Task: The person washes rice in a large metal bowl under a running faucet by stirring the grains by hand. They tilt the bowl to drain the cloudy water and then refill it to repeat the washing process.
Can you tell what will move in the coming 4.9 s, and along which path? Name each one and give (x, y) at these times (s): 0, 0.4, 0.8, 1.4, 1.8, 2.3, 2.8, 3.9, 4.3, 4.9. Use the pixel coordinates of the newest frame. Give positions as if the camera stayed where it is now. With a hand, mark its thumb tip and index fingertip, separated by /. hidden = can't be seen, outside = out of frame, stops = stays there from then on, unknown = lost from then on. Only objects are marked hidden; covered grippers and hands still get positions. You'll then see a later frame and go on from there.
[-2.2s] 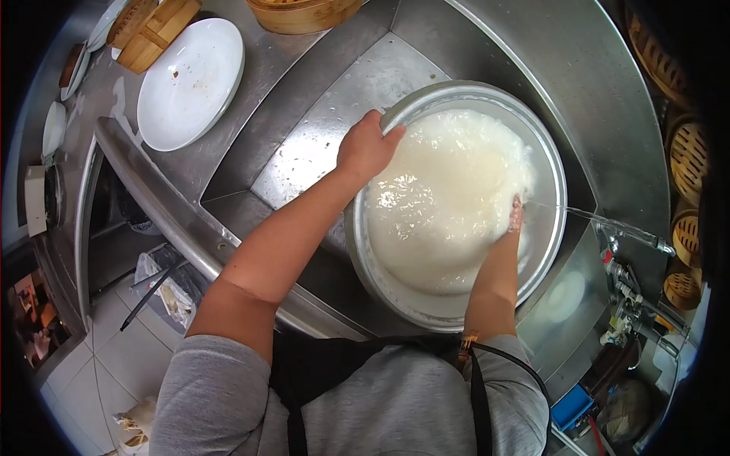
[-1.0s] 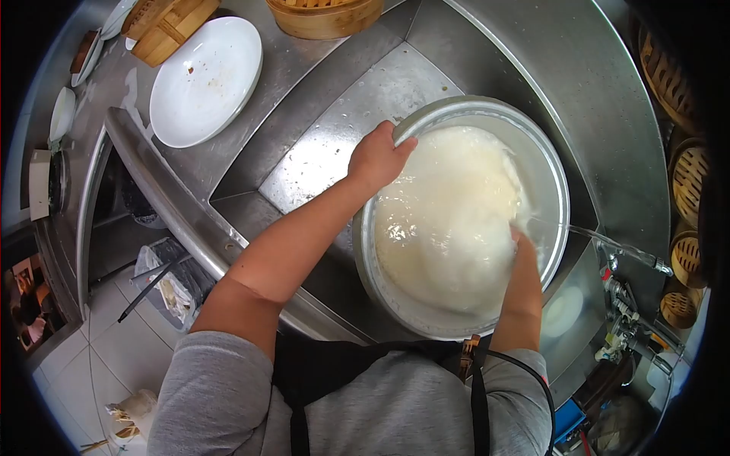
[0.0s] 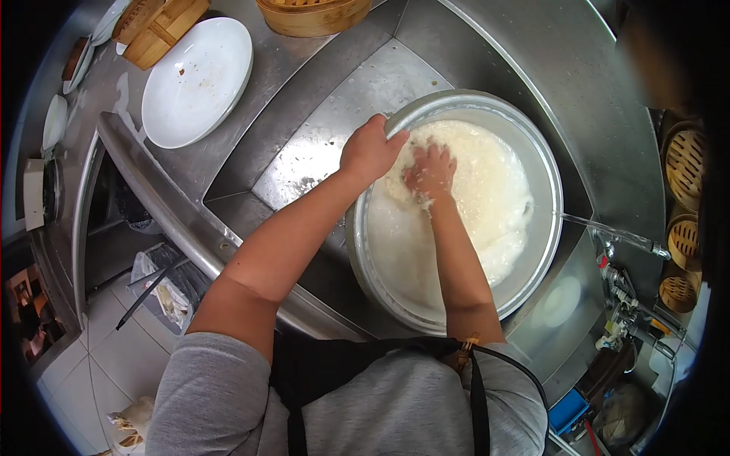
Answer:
large metal bowl: (455, 212) (455, 213) (456, 213) (455, 208) (455, 212) (455, 212) (457, 211) (443, 216) (438, 213) (454, 217)
right hand: (410, 169)/(420, 149) (413, 243)/(411, 237) (375, 228)/(379, 209) (468, 180)/(478, 176) (478, 225)/(479, 224) (426, 187)/(408, 181) (516, 211)/(511, 205) (407, 172)/(396, 174) (424, 165)/(416, 165) (438, 184)/(426, 179)

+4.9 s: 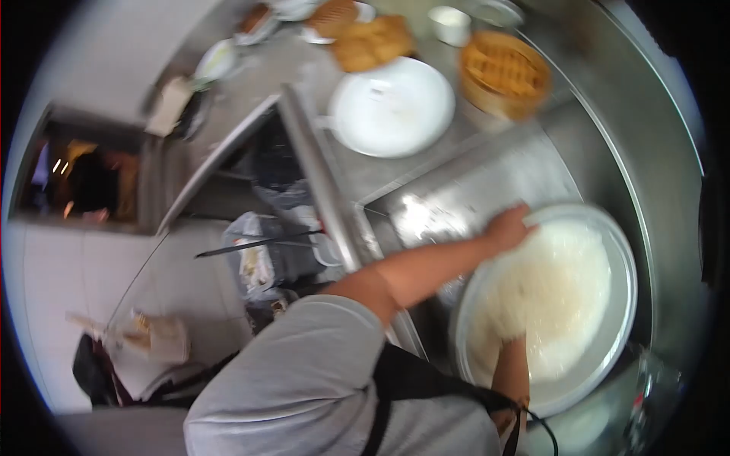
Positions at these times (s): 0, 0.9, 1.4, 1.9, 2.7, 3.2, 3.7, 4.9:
large metal bowl: (545, 309) (557, 312) (557, 315) (550, 317) (539, 314) (543, 305) (533, 295) (535, 286)
left hand: (536, 227)/(526, 216) (536, 225)/(525, 220) (538, 227)/(527, 223) (533, 226)/(518, 209) (509, 228)/(498, 216) (500, 192)/(494, 177) (498, 173)/(495, 165) (498, 172)/(495, 158)
right hand: (543, 277)/(534, 270) (534, 315)/(537, 309) (627, 327)/(620, 333) (635, 331)/(640, 326) (595, 372)/(598, 376) (604, 388)/(629, 378) (608, 385)/(635, 369) (622, 364)/(649, 348)

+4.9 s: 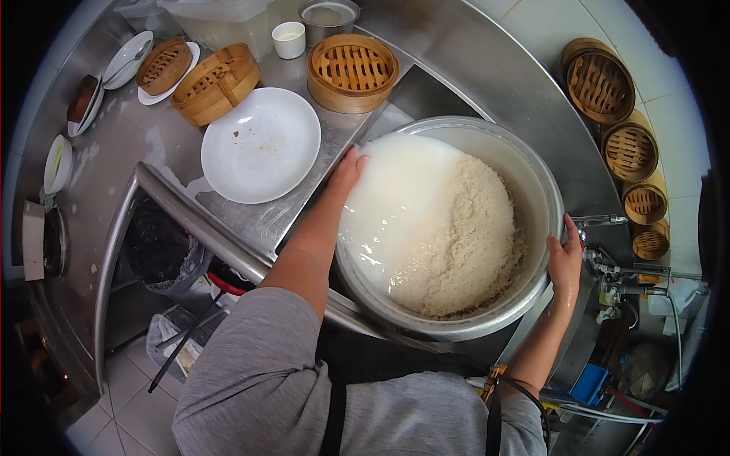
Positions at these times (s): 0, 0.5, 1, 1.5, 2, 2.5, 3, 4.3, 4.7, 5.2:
large metal bowl: (449, 228) (449, 225) (450, 222) (450, 220) (451, 220) (451, 222) (453, 218) (477, 232) (476, 239) (469, 234)
left hand: (366, 157)/(356, 146) (361, 156)/(355, 157) (359, 156)/(353, 161) (358, 158)/(352, 163) (359, 159)/(352, 161) (358, 160)/(352, 160) (358, 161)/(354, 155) (409, 185)/(394, 179) (410, 196)/(396, 192) (412, 196)/(402, 193)
right hand: (552, 237)/(565, 216) (553, 230)/(566, 209) (555, 222)/(566, 202) (555, 217)/(565, 195) (555, 210)/(565, 191) unknown

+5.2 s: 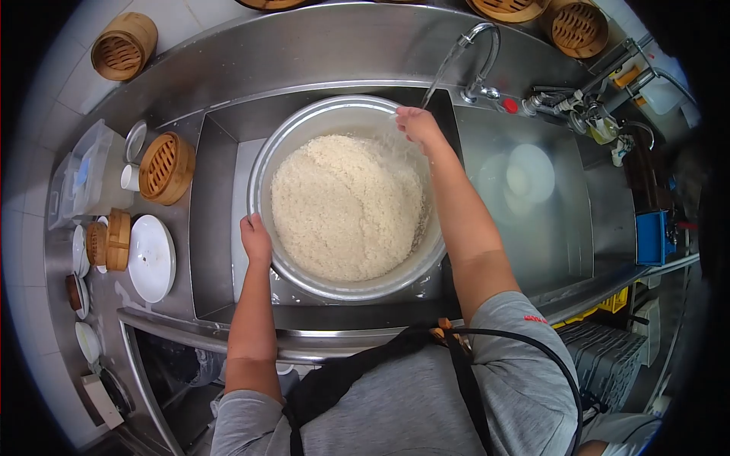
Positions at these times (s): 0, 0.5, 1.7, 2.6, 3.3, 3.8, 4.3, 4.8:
large metal bowl: (348, 197) (346, 198) (342, 197) (337, 199) stops
right hand: (400, 117)/(397, 113) (419, 96)/(417, 99) (278, 204)/(278, 198) (366, 180)/(360, 188) (289, 206)/(289, 195) (380, 172)/(389, 175) (348, 196)/(346, 196) (317, 201)/(314, 188)

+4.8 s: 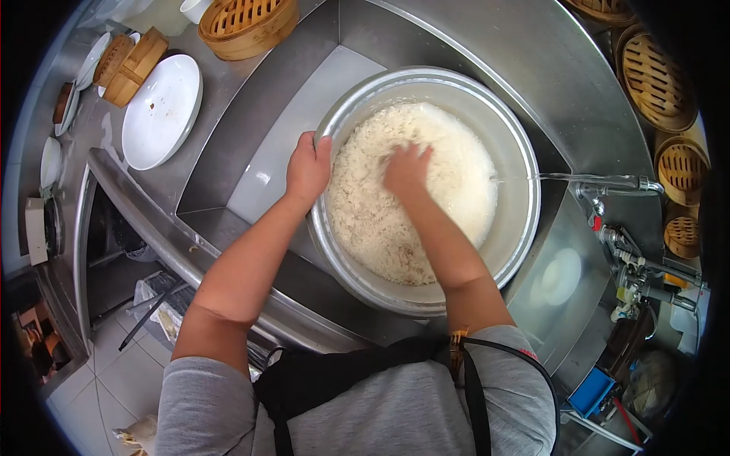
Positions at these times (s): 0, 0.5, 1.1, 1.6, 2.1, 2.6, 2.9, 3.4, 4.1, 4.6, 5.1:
left hand: (326, 138)/(319, 137) (325, 137)/(319, 136) (325, 137)/(317, 137) (327, 136)/(320, 135) (327, 138)/(319, 137) (327, 137)/(320, 137) (326, 136)/(319, 137) (326, 136)/(320, 137) (377, 127)/(377, 132) (442, 154)/(431, 141) (391, 155)/(390, 172)
right hand: (392, 169)/(396, 152) (455, 202)/(448, 201) (409, 206)/(409, 199) (408, 187)/(416, 160) (468, 170)/(477, 152) (481, 175)/(482, 178) (354, 116)/(361, 113) (407, 233)/(404, 227) (491, 196)/(475, 183) (455, 193)/(458, 187) (462, 214)/(448, 205)

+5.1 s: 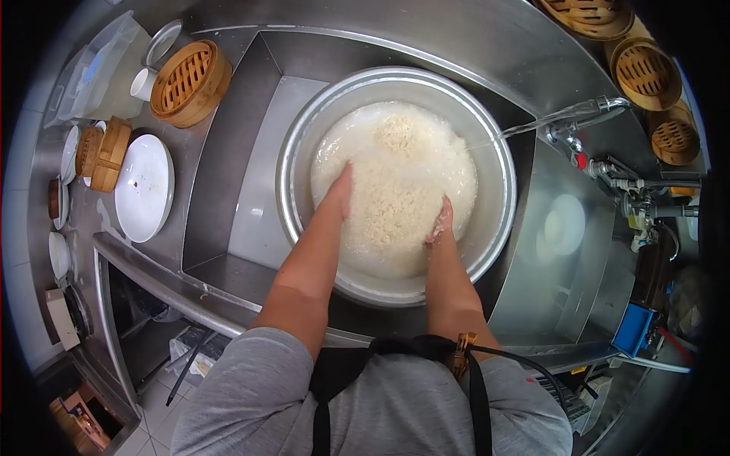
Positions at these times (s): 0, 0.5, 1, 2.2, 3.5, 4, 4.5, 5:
left hand: (354, 164)/(362, 178) (384, 146)/(376, 133) (373, 167)/(354, 137) (407, 149)/(403, 150) (367, 146)/(356, 136) (377, 159)/(375, 167) (336, 135)/(333, 127) (384, 116)/(396, 125)
right hand: (442, 196)/(426, 192) (424, 168)/(442, 157) (389, 230)/(379, 201) (438, 154)/(420, 152) (430, 168)/(441, 162) (431, 179)/(410, 175) (453, 168)/(468, 161) (423, 131)/(408, 126)

